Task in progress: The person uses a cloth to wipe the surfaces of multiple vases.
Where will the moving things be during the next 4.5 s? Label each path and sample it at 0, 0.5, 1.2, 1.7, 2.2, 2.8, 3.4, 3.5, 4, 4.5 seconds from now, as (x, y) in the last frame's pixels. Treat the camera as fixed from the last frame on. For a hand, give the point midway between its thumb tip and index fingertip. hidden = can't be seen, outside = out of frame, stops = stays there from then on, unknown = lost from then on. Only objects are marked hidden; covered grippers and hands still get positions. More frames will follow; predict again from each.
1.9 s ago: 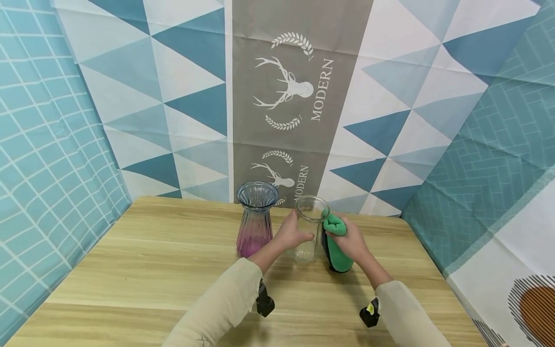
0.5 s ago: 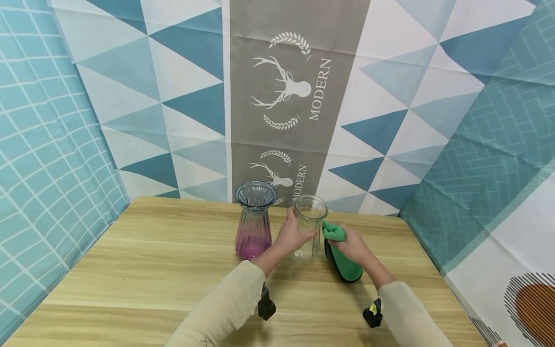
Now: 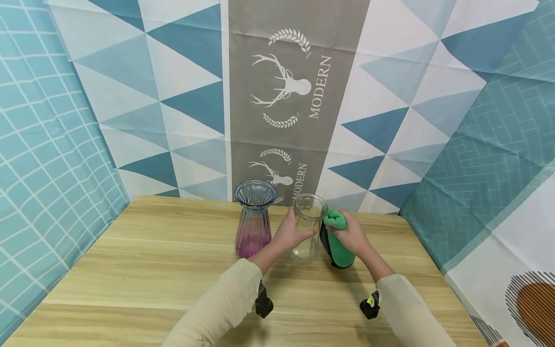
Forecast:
green cleaning cloth: (337, 240) (334, 245) (338, 256) (340, 254) (335, 245) (337, 254) (339, 254) (339, 250) (335, 245) (336, 253)
right hand: (325, 220) (320, 227) (320, 239) (323, 235) (322, 225) (319, 235) (323, 234) (325, 231) (321, 226) (320, 238)

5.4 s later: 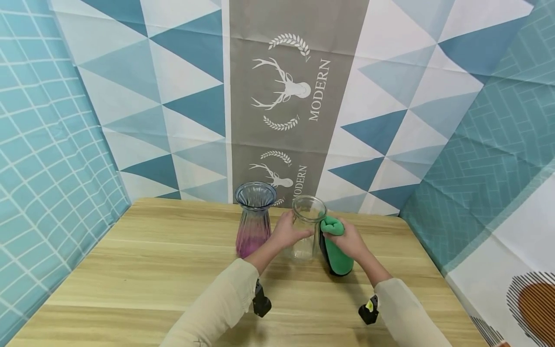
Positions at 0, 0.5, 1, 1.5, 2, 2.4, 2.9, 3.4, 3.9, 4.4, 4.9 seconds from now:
green cleaning cloth: (335, 247) (337, 253) (337, 248) (335, 247) (341, 256) (339, 242) (335, 246) (338, 256) (339, 257) (335, 244) (334, 248)

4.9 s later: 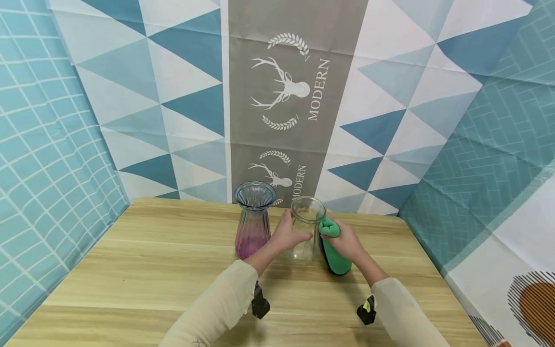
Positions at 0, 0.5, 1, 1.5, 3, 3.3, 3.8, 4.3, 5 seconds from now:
green cleaning cloth: (333, 248) (339, 259) (336, 249) (334, 249) (335, 242) (333, 247) (339, 259) (335, 248) (336, 257)
right hand: (319, 228) (318, 243) (321, 231) (319, 231) (322, 222) (319, 230) (319, 241) (323, 230) (318, 241)

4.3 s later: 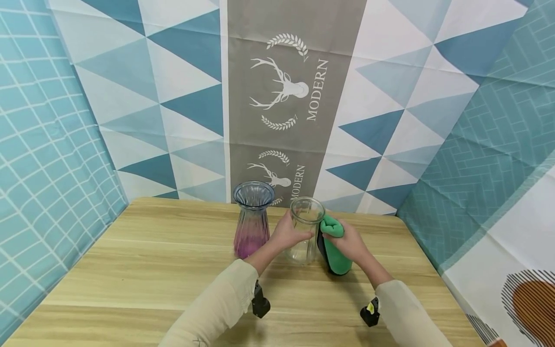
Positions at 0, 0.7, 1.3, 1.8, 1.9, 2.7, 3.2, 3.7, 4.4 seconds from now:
green cleaning cloth: (333, 247) (334, 257) (338, 257) (333, 241) (332, 241) (332, 253) (337, 259) (329, 248) (331, 256)
right hand: (322, 229) (316, 240) (320, 237) (321, 222) (319, 221) (316, 235) (316, 240) (318, 226) (315, 240)

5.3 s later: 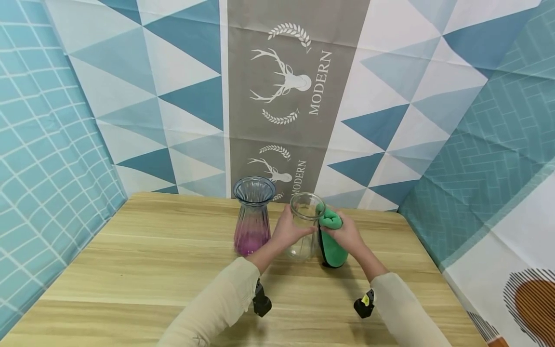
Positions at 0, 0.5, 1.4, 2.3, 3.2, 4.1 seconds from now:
green cleaning cloth: (331, 238) (336, 249) (330, 237) (334, 241) (332, 243) (336, 251)
right hand: (320, 221) (319, 229) (317, 219) (320, 222) (317, 226) (319, 233)

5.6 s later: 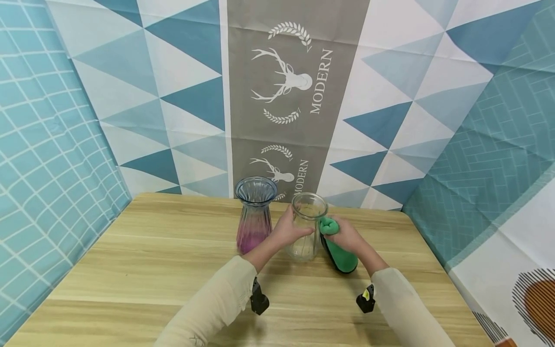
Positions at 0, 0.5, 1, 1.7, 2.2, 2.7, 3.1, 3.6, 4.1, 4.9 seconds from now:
green cleaning cloth: (337, 247) (340, 248) (335, 232) (336, 246) (342, 253) (338, 239) (335, 233) (335, 242) (338, 247) (337, 228)
right hand: (319, 228) (322, 229) (322, 216) (320, 228) (322, 234) (325, 221) (322, 217) (320, 225) (321, 229) (325, 211)

